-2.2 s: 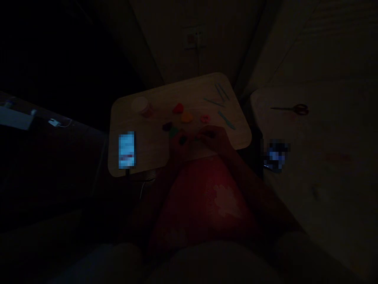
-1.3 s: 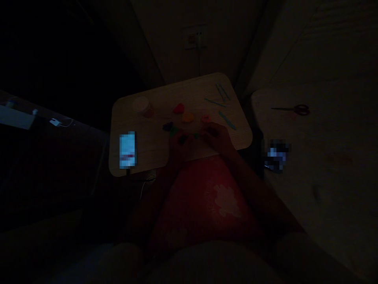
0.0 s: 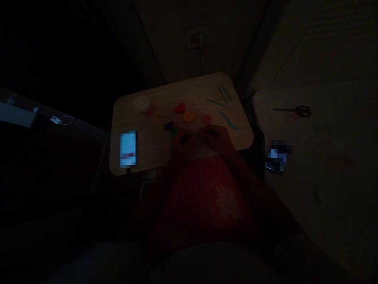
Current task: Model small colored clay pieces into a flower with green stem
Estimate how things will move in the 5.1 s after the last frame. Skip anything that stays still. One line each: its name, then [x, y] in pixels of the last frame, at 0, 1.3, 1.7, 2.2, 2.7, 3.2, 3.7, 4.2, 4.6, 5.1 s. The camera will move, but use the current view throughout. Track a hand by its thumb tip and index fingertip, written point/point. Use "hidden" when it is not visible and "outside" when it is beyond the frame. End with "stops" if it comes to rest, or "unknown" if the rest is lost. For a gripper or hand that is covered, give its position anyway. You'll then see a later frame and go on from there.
left hand: [196, 137]/[193, 138] [200, 140]/[194, 143] [202, 144]/[197, 145] [198, 136]/[189, 142] [197, 136]/[193, 141] [196, 136]/[190, 141] [196, 140]/[194, 135] [197, 139]/[193, 139] stops
right hand: [200, 134]/[199, 134] [197, 140]/[199, 140] [197, 143]/[199, 138] [198, 137]/[200, 138] [198, 137]/[200, 138] [200, 133]/[201, 137] [199, 134]/[202, 139] [198, 138]/[198, 136] stops

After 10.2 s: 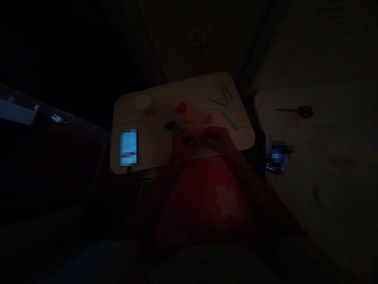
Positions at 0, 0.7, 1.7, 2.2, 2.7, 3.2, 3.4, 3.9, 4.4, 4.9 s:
small green clay strip: [198, 137] [199, 135] [202, 135] stops
light blue plastic clay knife: [230, 121] [230, 121] [228, 119] [227, 124] [227, 123] [233, 117] [229, 116] [218, 126] stops
left hand: [198, 138]/[195, 140] [199, 136]/[194, 142] [197, 145]/[204, 137] [199, 150]/[210, 137] [200, 146]/[207, 136] [195, 145]/[203, 138] [190, 141]/[197, 139] [195, 137]/[196, 135] [195, 137]/[197, 138] [196, 137]/[197, 139]
right hand: [200, 138]/[200, 138] [204, 135]/[203, 134] [221, 126]/[219, 124] [228, 123]/[228, 123] [230, 126]/[228, 125] [234, 120]/[230, 119] [228, 116]/[228, 115] [210, 131]/[211, 130] [212, 130]/[208, 132] [212, 131]/[209, 133]

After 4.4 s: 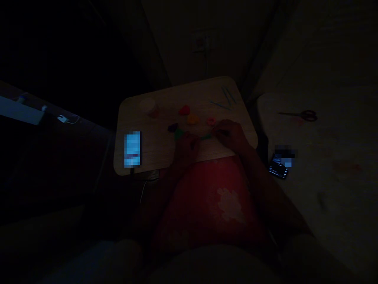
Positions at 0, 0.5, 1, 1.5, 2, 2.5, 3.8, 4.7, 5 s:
light blue plastic clay knife: [220, 131] [219, 131] [220, 129] [217, 127] [222, 132] [219, 135] [217, 136] [219, 138] [219, 140]
left hand: [198, 140]/[199, 141] [199, 139]/[200, 141] [198, 139]/[199, 143] [197, 139]/[199, 138] [202, 141]/[203, 139] [203, 143]/[207, 138] [202, 144]/[207, 138] [201, 144]/[205, 142] [202, 144]/[206, 142]
right hand: [215, 133]/[211, 134] [215, 134]/[211, 136] [214, 134]/[211, 136] [220, 128]/[217, 128] [223, 134]/[218, 134] [220, 140]/[212, 131] [217, 140]/[211, 134] [218, 144]/[211, 138] [218, 146]/[211, 140]

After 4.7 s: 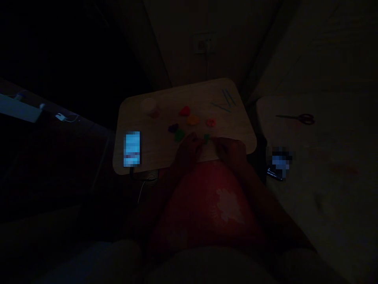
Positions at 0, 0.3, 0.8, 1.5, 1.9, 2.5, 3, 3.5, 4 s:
left hand: [201, 145]/[205, 143] [202, 145]/[206, 143] [201, 145]/[205, 142] [202, 143]/[205, 135] [199, 140]/[199, 133] [201, 143]/[202, 136] [201, 144]/[205, 136] stops

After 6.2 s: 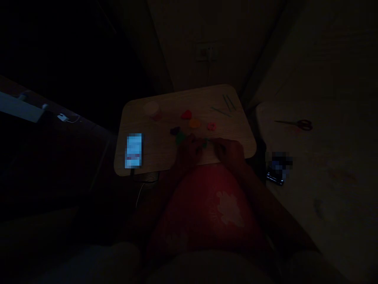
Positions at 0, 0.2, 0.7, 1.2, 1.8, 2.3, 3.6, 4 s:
light blue plastic clay knife: [217, 142] [216, 144] [221, 136] [226, 136] [230, 137] stops
left hand: [201, 147]/[204, 143] [201, 147]/[204, 145] [197, 146]/[198, 142] [206, 144]/[203, 140] [199, 146]/[205, 139] [202, 141]/[203, 142] [203, 144]/[202, 133] [206, 145]/[207, 147]
right hand: [216, 144]/[210, 140] [216, 146]/[210, 142] [221, 139]/[217, 135] [226, 137]/[227, 134] [211, 141]/[208, 137] [210, 143]/[208, 142] [204, 144]/[197, 140] [207, 144]/[204, 144]

